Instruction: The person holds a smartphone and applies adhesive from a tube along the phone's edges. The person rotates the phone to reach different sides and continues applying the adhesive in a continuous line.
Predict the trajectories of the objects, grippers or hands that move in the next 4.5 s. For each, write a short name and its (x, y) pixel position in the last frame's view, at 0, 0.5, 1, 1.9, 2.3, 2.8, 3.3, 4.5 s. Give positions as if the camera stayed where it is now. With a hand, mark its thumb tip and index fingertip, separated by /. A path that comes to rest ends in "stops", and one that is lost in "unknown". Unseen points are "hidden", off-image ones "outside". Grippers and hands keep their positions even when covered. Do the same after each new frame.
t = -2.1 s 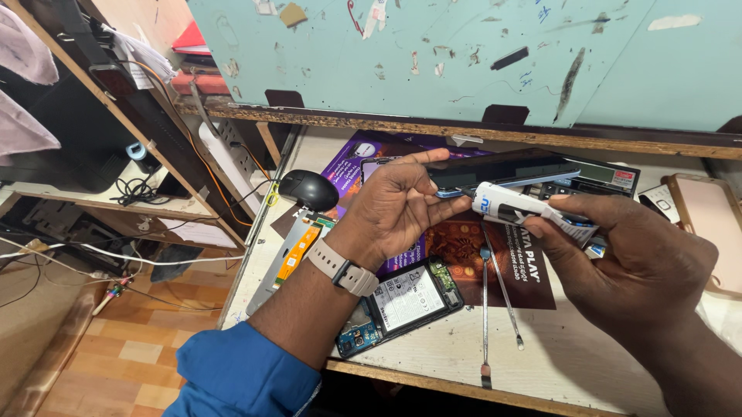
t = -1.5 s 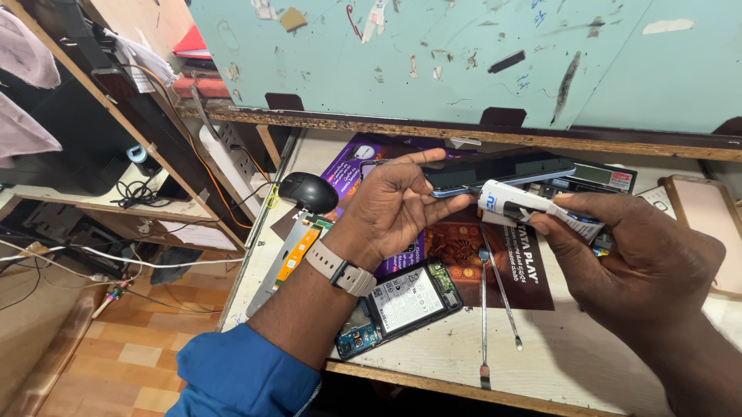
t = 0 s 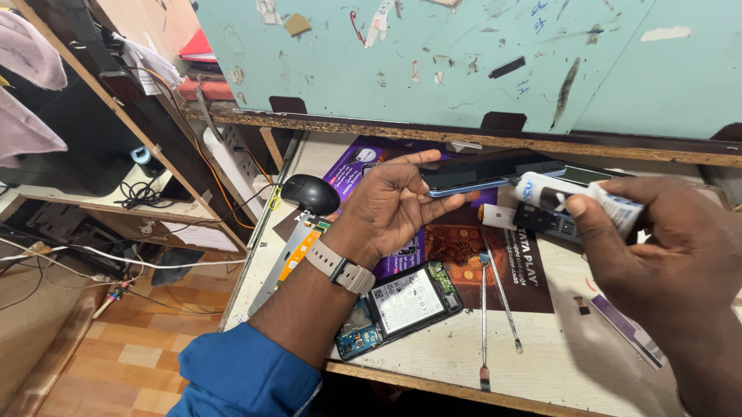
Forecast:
blue smartphone with black screen: (492, 171) (493, 171) (507, 158) (510, 174) (515, 175) (517, 170) (499, 137) (483, 205)
white adhesive tube: (573, 200) (603, 158) (593, 204) (601, 187) (603, 187) (608, 187) (534, 277) (514, 264)
left hand: (424, 183)/(441, 154) (429, 189)/(446, 147) (438, 187)/(453, 139) (452, 191)/(465, 161) (457, 203)/(478, 164) (456, 200)/(479, 155) (431, 184)/(457, 128) (465, 230)/(459, 190)
right hand: (578, 200)/(604, 190) (593, 180)/(590, 157) (561, 187)/(566, 177) (569, 173)/(564, 154) (572, 170)/(564, 146) (584, 170)/(580, 149) (529, 289)/(506, 262) (519, 271)/(541, 256)

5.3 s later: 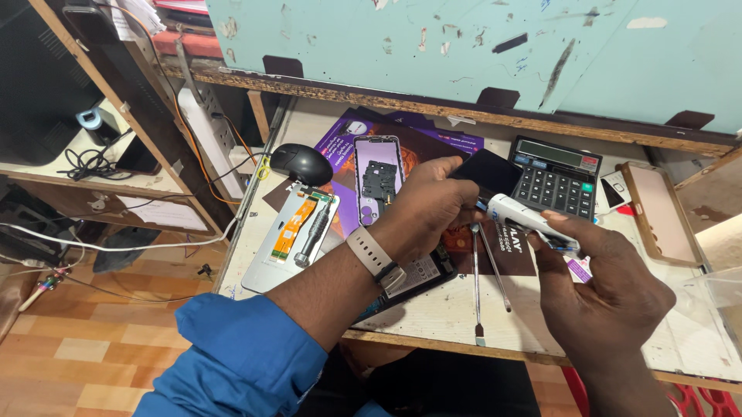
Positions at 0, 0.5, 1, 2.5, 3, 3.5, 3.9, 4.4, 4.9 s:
blue smartphone with black screen: (485, 176) (484, 176) (486, 177) (495, 182) (494, 182) (500, 181) (553, 181) (559, 207) (520, 164)
white adhesive tube: (530, 222) (526, 223) (541, 230) (564, 237) (576, 240) (614, 231) (674, 220) (652, 213) (595, 240)
left hand: (475, 195)/(458, 163) (478, 196)/(471, 165) (476, 197)/(462, 164) (479, 198)/(463, 167) (478, 197)/(462, 165) (478, 196)/(469, 164) (495, 207)/(517, 154) (494, 219)/(517, 162) (459, 124)/(487, 121)
right hand: (537, 233)/(557, 214) (538, 240)/(553, 218) (552, 248)/(570, 226) (573, 248)/(595, 226) (584, 251)/(607, 236) (624, 235)/(649, 225) (659, 217)/(660, 190) (641, 203)/(633, 187) (574, 232)/(582, 204)

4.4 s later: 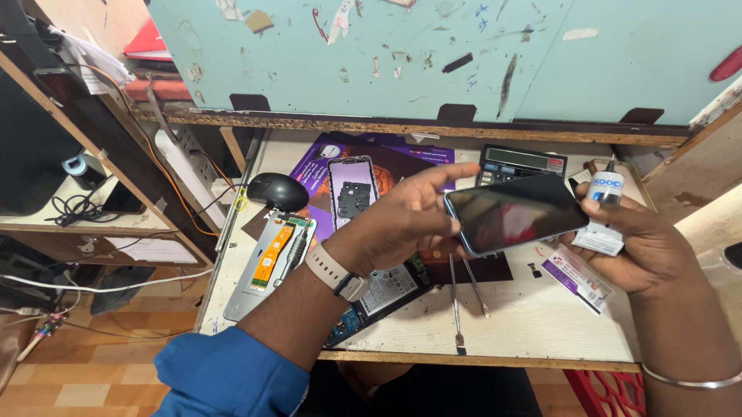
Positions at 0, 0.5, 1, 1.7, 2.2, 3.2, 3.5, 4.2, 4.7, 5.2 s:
blue smartphone with black screen: (515, 213) (472, 177) (440, 212) (427, 184) (426, 171) (490, 181) (490, 181) (493, 177) (484, 169) (502, 183)
white adhesive tube: (602, 211) (551, 241) (493, 238) hidden hidden (531, 249) (531, 249) (503, 244) (528, 181) (613, 120)
left hand: (450, 230)/(471, 175) (408, 147)/(436, 141) (445, 171)/(449, 177) (367, 153)/(397, 149) (382, 131)/(450, 141) (479, 198)/(501, 159) (477, 198)/(500, 163) (493, 220)/(492, 140) (483, 215)/(480, 132) (488, 213)/(498, 158)
right hand: (590, 203)/(583, 188) (529, 236)/(537, 208) (478, 251)/(488, 229) (452, 251)/(429, 183) (458, 242)/(456, 178) (502, 210)/(527, 171) (502, 208)/(530, 174) (508, 270)/(524, 232) (540, 187)/(554, 180) (652, 106)/(640, 82)

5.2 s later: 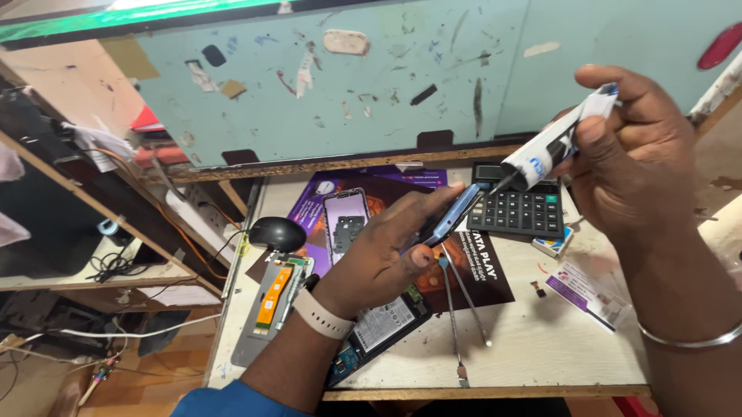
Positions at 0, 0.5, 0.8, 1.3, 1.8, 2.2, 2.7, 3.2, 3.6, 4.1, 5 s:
blue smartphone with black screen: (450, 218) (450, 225) (450, 226) (452, 219) (453, 217) (453, 217) (398, 222) (400, 223) (399, 223) (396, 222) (393, 218)
white adhesive tube: (559, 139) (538, 156) (539, 155) (547, 150) (543, 146) (543, 144) (528, 128) (487, 158) (484, 162) (482, 164) (481, 170)
left hand: (428, 254)/(452, 190) (430, 262)/(459, 190) (430, 265)/(460, 192) (428, 252)/(459, 186) (428, 248)/(461, 187) (429, 248)/(463, 185) (333, 181)/(425, 181) (334, 169)/(422, 157) (332, 172)/(417, 160) (329, 172)/(416, 163) (335, 176)/(411, 174)
right hand: (593, 121)/(583, 96) (571, 139)/(560, 115) (571, 139)/(560, 113) (580, 131)/(568, 108) (578, 126)/(565, 105) (579, 124)/(563, 103) (549, 127)/(552, 111) (498, 177)/(498, 149) (499, 179)/(499, 155) (498, 178)/(496, 154) (492, 184)/(492, 160)

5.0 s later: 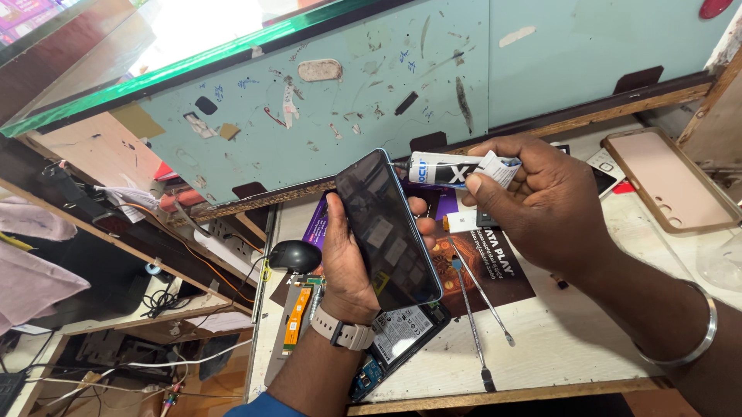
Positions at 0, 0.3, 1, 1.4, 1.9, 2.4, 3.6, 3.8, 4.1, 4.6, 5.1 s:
blue smartphone with black screen: (387, 229) (382, 226) (377, 222) (369, 217) (362, 217) (355, 215) (331, 215) (327, 215) (322, 214) (313, 210) (308, 210)
white adhesive tube: (460, 173) (455, 177) (450, 188) (447, 195) (445, 199) (443, 203) (438, 212) (439, 213) stops
left hand: (327, 197)/(397, 185) (322, 194)/(399, 189) (318, 193)/(375, 182) (306, 193)/(362, 167) (300, 193)/(354, 165) (292, 194)/(349, 164) (258, 197)/(319, 156) (255, 197)/(314, 156) (249, 197)/(309, 155) (241, 198)/(296, 154) (236, 198)/(291, 154)
right hand: (474, 185)/(472, 159) (469, 190)/(467, 166) (466, 200)/(464, 177) (463, 208)/(460, 182) (461, 213)/(458, 188) (459, 215)/(460, 191) (454, 223)/(450, 201) (454, 223)/(449, 202) (456, 223)/(452, 203) stops

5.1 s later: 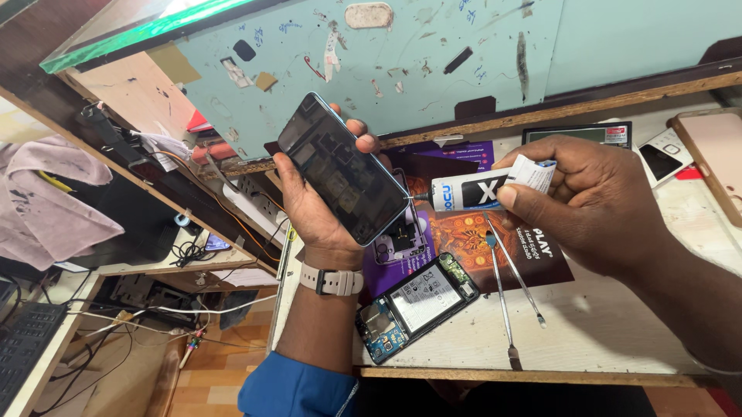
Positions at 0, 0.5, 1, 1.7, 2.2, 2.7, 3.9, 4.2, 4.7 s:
blue smartphone with black screen: (343, 169) (351, 166) (340, 170) (350, 175) (354, 174) (506, 185) (439, 179) (424, 186) (448, 173)
left hand: (269, 150)/(330, 107) (278, 165)/(329, 125) (266, 168)/(322, 131) (273, 156)/(338, 119) (274, 154)/(343, 115) (512, 169)/(532, 165) (417, 152)/(426, 147) (391, 162)/(395, 153) (417, 167)/(424, 153)

